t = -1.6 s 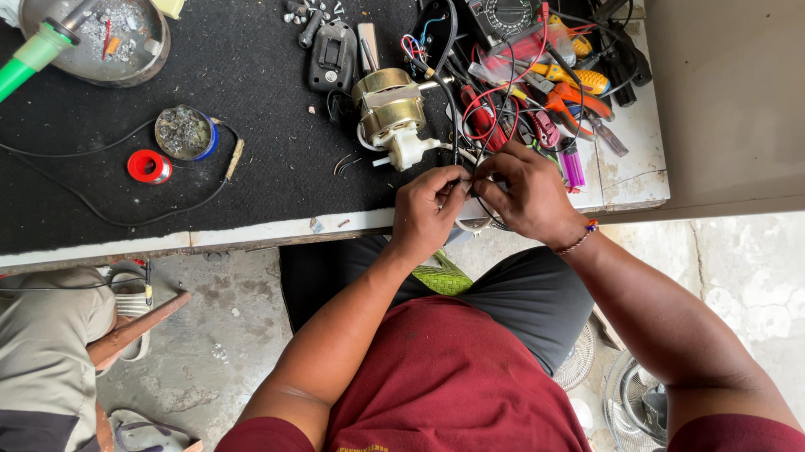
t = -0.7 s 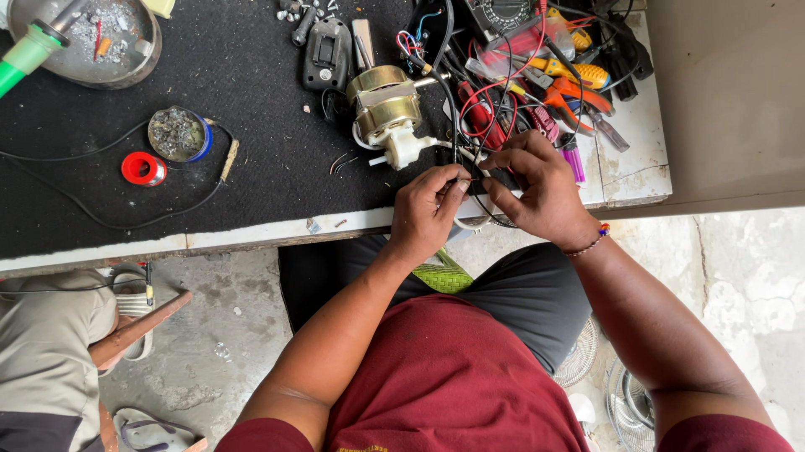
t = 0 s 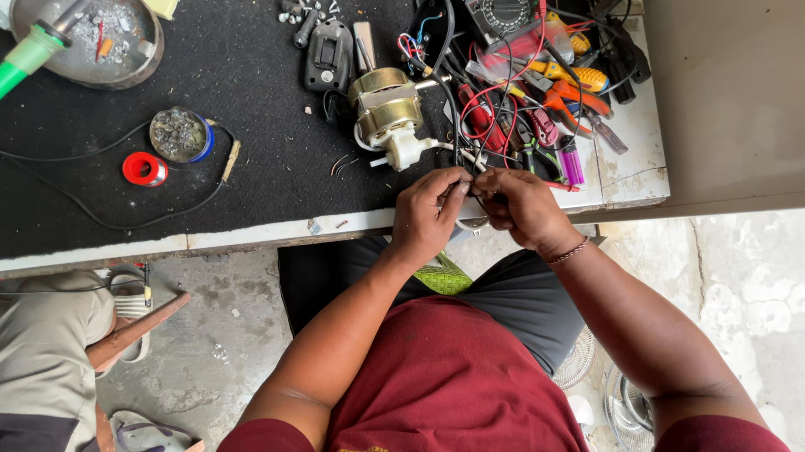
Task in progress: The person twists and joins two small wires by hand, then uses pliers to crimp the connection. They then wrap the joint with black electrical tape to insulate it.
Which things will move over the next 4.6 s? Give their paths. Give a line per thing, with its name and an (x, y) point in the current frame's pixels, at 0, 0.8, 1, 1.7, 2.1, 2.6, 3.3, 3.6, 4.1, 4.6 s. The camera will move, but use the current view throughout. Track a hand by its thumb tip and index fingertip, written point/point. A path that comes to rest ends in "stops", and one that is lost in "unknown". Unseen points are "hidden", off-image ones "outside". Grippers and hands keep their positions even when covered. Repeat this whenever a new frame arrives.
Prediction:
right hand: (480, 182)/(484, 194) (485, 170)/(474, 174) (486, 172)/(475, 174) (477, 183)/(475, 179) (481, 189)/(478, 194) (483, 181)/(493, 174) (477, 168)/(469, 170) (473, 171)/(469, 169) (480, 192)/(484, 197) (479, 177)/(478, 164)

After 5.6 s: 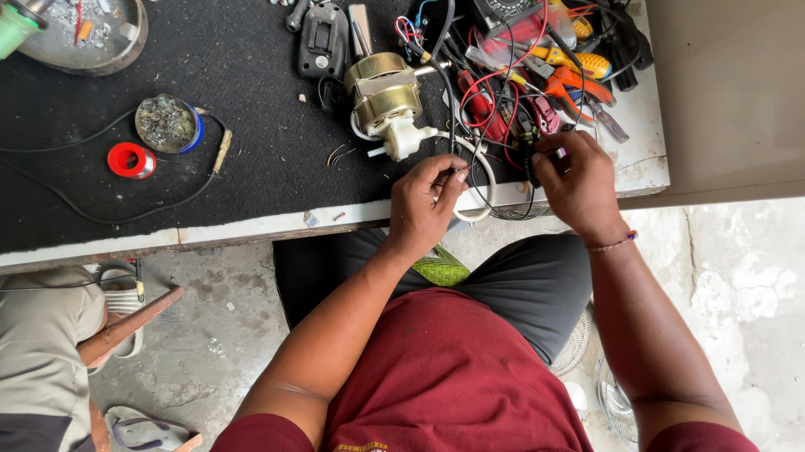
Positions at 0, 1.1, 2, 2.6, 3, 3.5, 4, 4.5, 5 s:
green and black handled pliers: (536, 153) (544, 153) (485, 178) stops
right hand: (541, 157)/(541, 146) (516, 168)/(524, 130) (468, 187)/(481, 154) (465, 185)/(478, 154) (468, 186)/(475, 155) (470, 184)/(474, 154) (466, 183)/(469, 156) stops

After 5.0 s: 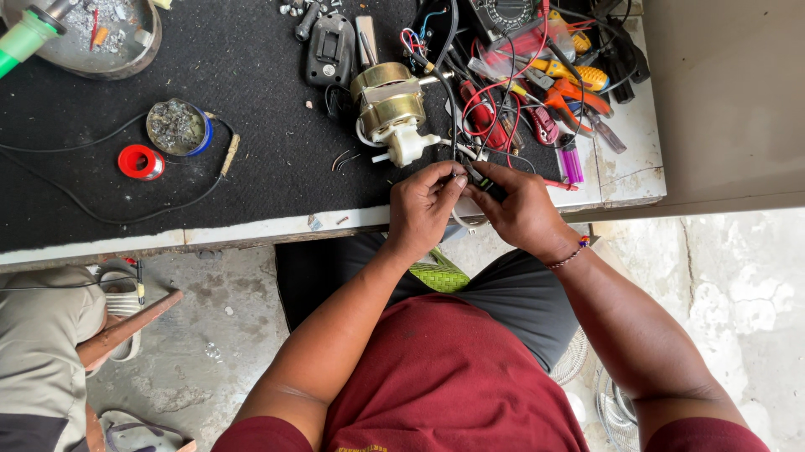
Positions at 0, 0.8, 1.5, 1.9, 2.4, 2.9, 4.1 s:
green and black handled pliers: (484, 182) (484, 182) (483, 185) (511, 159) (556, 138) (544, 142) (552, 151)
right hand: (470, 190)/(470, 163) (469, 190)/(466, 162) (473, 192)/(467, 165) (499, 168)/(501, 119) (542, 149)/(545, 113) (533, 151)/(544, 118) (463, 174)/(465, 168)

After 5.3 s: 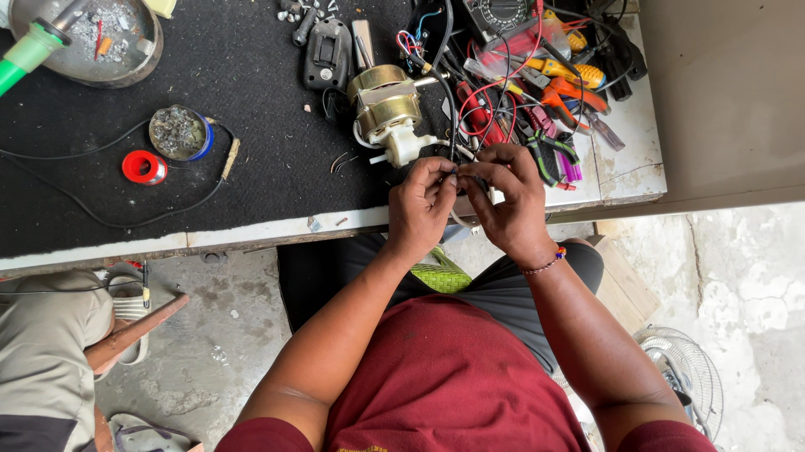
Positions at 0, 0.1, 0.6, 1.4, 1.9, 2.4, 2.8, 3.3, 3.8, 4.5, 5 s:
right hand: (466, 174)/(464, 164) (465, 176)/(467, 169) (466, 183)/(465, 187) (481, 186)/(473, 180) (478, 178)/(471, 180) (467, 183)/(469, 181) (486, 171)/(482, 192) (464, 177)/(468, 168) stops

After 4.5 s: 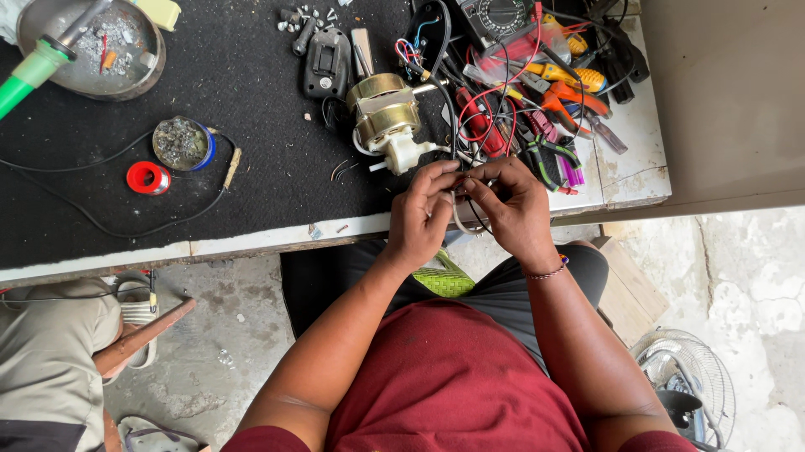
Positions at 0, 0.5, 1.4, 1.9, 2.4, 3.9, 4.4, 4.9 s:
left hand: (448, 192)/(459, 163) (456, 189)/(463, 172) (458, 189)/(453, 185) (450, 187)/(451, 182) (449, 187)/(449, 185) (463, 196)/(456, 205) (473, 202)/(466, 207) (452, 201)/(453, 180)
right hand: (469, 179)/(470, 173) (466, 184)/(468, 179) (480, 189)/(482, 181) (484, 189)/(487, 186) (485, 190)/(483, 194) (500, 184)/(487, 180) (472, 189)/(478, 176) (478, 196)/(484, 181)

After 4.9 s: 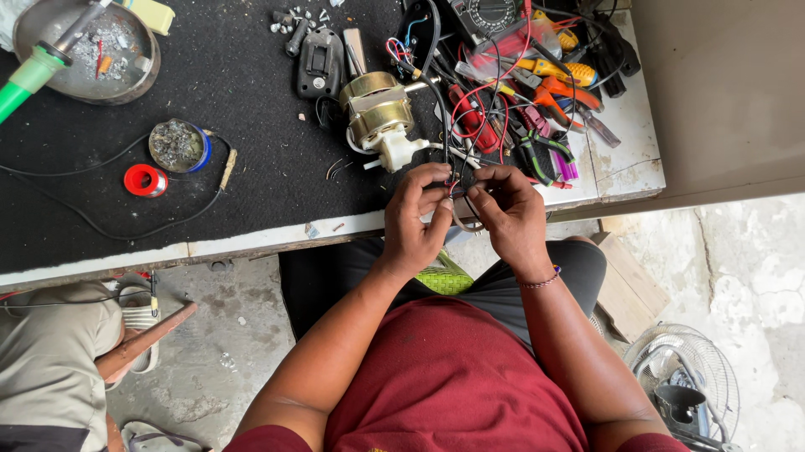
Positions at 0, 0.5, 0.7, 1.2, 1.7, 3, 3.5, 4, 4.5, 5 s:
left hand: (446, 197)/(446, 176) (451, 185)/(450, 186) (454, 189)/(446, 183) (457, 185)/(447, 183) (451, 186)/(444, 182) (447, 198)/(442, 182) (449, 202)/(443, 178) (452, 209)/(438, 179) (453, 195)/(454, 171) (449, 183)/(450, 179)
right hand: (472, 192)/(478, 177) (474, 189)/(480, 176) (470, 187)/(478, 175) (471, 187)/(478, 176) (468, 200)/(471, 187) (468, 197)/(469, 183) (448, 184)/(449, 177) (450, 186)/(450, 180) (463, 186)/(464, 176) (467, 189)/(468, 182)

